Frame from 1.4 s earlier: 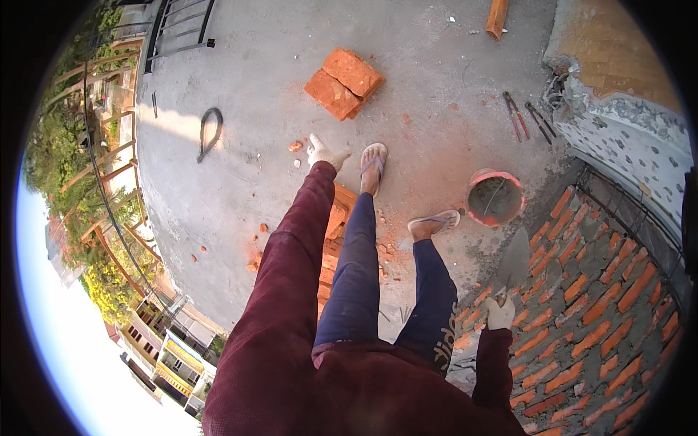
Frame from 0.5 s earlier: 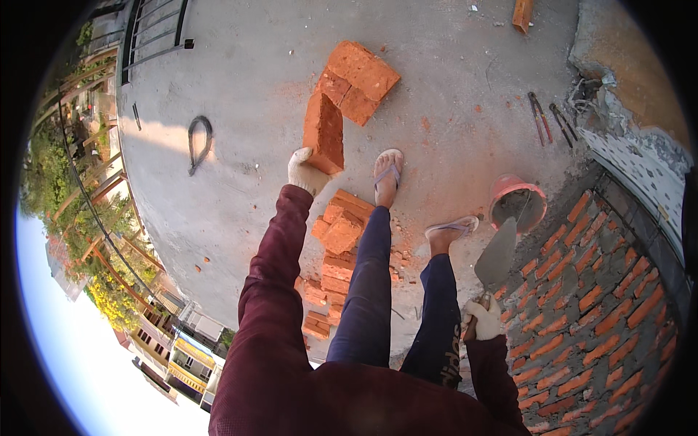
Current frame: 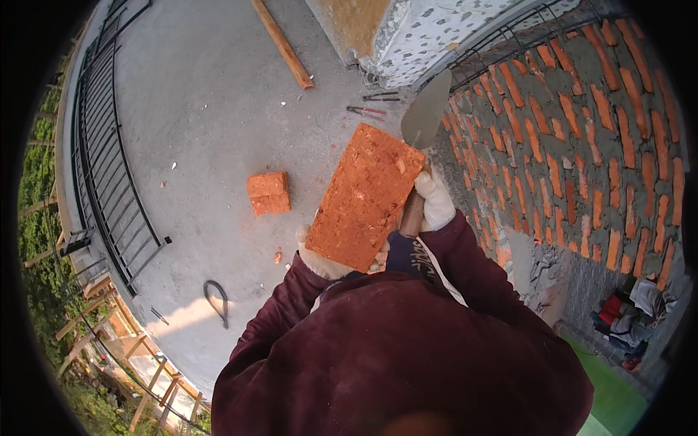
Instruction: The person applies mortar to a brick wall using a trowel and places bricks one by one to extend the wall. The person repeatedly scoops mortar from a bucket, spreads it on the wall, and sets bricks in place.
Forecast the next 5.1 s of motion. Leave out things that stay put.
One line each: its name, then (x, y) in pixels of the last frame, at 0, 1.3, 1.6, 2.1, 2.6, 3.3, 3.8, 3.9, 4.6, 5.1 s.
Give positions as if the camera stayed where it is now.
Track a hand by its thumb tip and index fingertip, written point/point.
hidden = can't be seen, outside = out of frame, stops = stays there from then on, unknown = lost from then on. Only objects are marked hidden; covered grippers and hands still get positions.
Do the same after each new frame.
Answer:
steel trowel with wooden handle: (422, 136) (624, 315) (616, 304) (623, 265) (656, 265) hidden hidden hidden hidden hidden
right hand: (419, 173)/(402, 148) (622, 282)/(617, 283) (612, 275)/(607, 276) (609, 245)/(607, 248) (641, 272)/(638, 262) unknown

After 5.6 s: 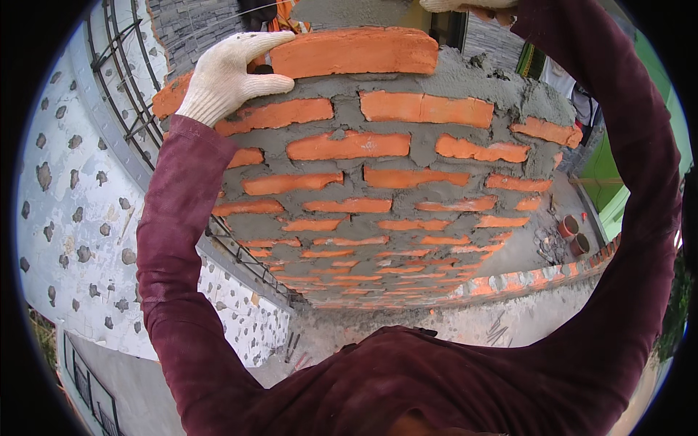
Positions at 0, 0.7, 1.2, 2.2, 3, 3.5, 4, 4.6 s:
steel trowel with wooden handle: (384, 10) outside (353, 8) (474, 269) (517, 320) (506, 292) (496, 261) (502, 17)
left hand: (284, 83)/(288, 33) (276, 77)/(279, 24) (279, 68)/(281, 37) (298, 374)/(295, 368) (393, 383)/(385, 375) (441, 397)/(428, 398) (425, 373)/(406, 375) (314, 122)/(248, 99)
right hand: (437, 10)/(441, 8) outside outside (478, 311)/(482, 306) (510, 330)/(511, 329) (510, 305)/(509, 302) (506, 274)/(500, 270) (521, 46)/(503, 27)

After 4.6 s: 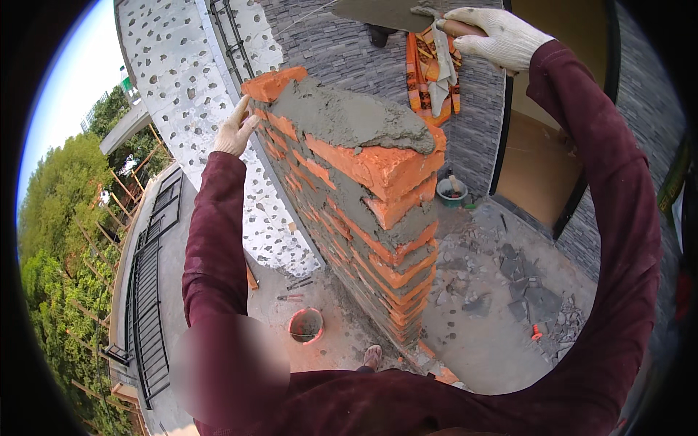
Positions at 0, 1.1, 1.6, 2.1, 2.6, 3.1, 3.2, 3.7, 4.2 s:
steel trowel with wooden handle: (401, 14) (284, 51) outside outside (253, 6) hidden hidden hidden (251, 66)
left hand: (257, 118)/(246, 101) (292, 97)/(269, 76) (250, 103)/(240, 88) (259, 83)/(258, 67) (271, 84)/(274, 70) (268, 76)/(267, 65) (266, 78)/(266, 68) (264, 81)/(261, 73) (263, 81)/(261, 73)
right hand: (465, 45)/(459, 28) (307, 47)/(310, 37) (439, 12)/outside outside/(567, 432) (237, 14)/outside (244, 29)/(261, 21) (243, 20)/(259, 13) (247, 38)/(259, 38) (248, 56)/(262, 54)

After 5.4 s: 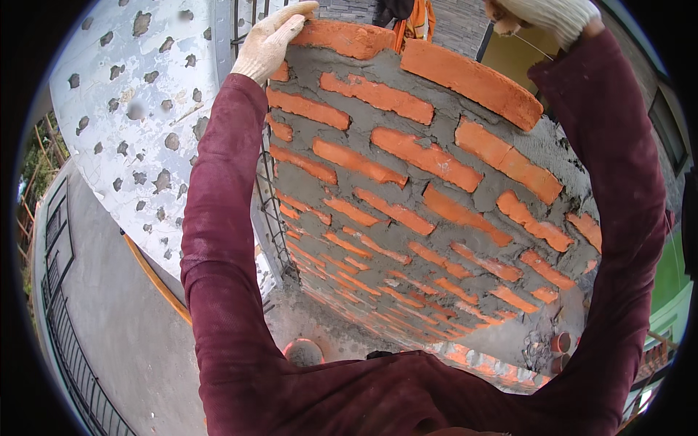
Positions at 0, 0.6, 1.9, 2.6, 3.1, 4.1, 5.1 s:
steel trowel with wooden handle: (494, 11) (290, 109) (455, 274) (451, 361) (395, 431) (374, 413) (497, 338)
orange clay brick: hidden hidden hidden outside outside outside (628, 242)
left hand: (294, 20)/(308, 8) (303, 8)/(317, 21) (281, 252)/(275, 235) outside outside outside (604, 282)/(622, 177)
right hand: outside (272, 167)/(286, 155) (451, 324)/(449, 305) (462, 361)/(461, 355) outside/(390, 434) (397, 429)/(395, 425) (488, 374)/(489, 370)

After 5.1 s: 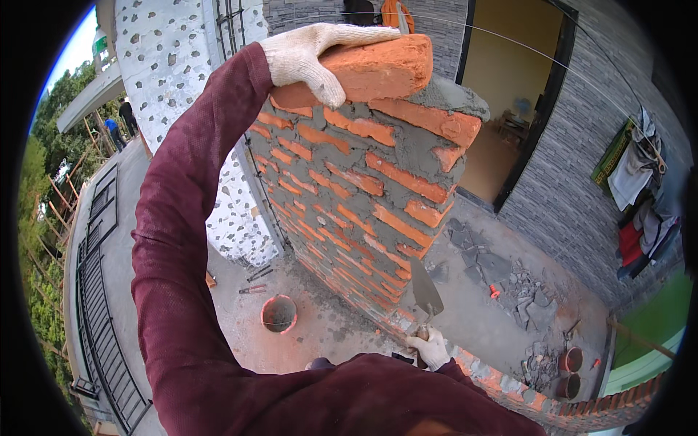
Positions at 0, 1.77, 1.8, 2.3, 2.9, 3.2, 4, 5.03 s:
steel trowel with wooden handle: (426, 300) (427, 345) (429, 345) (527, 299) outside (393, 10) outside outside
orange clay brick: (354, 72) (377, 59) (377, 57) (385, 57) stops
left hand: (336, 117)/(389, 40) (372, 69)/(432, 47) (370, 68)/(430, 46) (377, 75)/(418, 39) (339, 69)/(357, 38) (346, 70)/(361, 39) (348, 70)/(355, 40) (347, 72)/(362, 39)
right hand: (408, 341)/(413, 338) (394, 364)/(395, 367) (397, 362)/(398, 365) (480, 324)/(494, 317) outside outside outside outside

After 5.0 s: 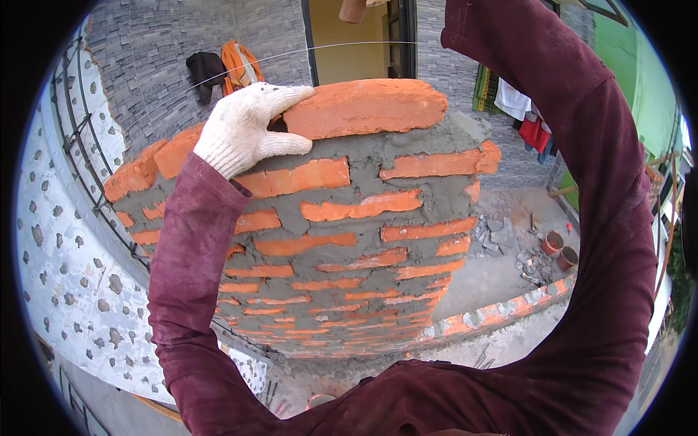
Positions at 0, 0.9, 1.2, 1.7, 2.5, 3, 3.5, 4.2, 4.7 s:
steel trowel with wooden handle: (353, 9) (324, 48) (338, 47) (364, 28) (338, 43) (627, 190) (550, 194) (382, 250) (426, 240)
left hand: (303, 146)/(305, 88) (302, 141)/(293, 96) (301, 142)/(292, 96) (299, 142)/(293, 96) (298, 140)/(293, 94) (279, 129)/(283, 95) (332, 90)/(304, 75) (402, 108)/(351, 78) (395, 108)/(358, 80)
right hand: outside (311, 4)/(324, 4) (316, 8)/(336, 5) outside outside (669, 198)/(653, 159) (556, 211)/(535, 213) (415, 292)/(407, 300) (462, 281)/(447, 283)

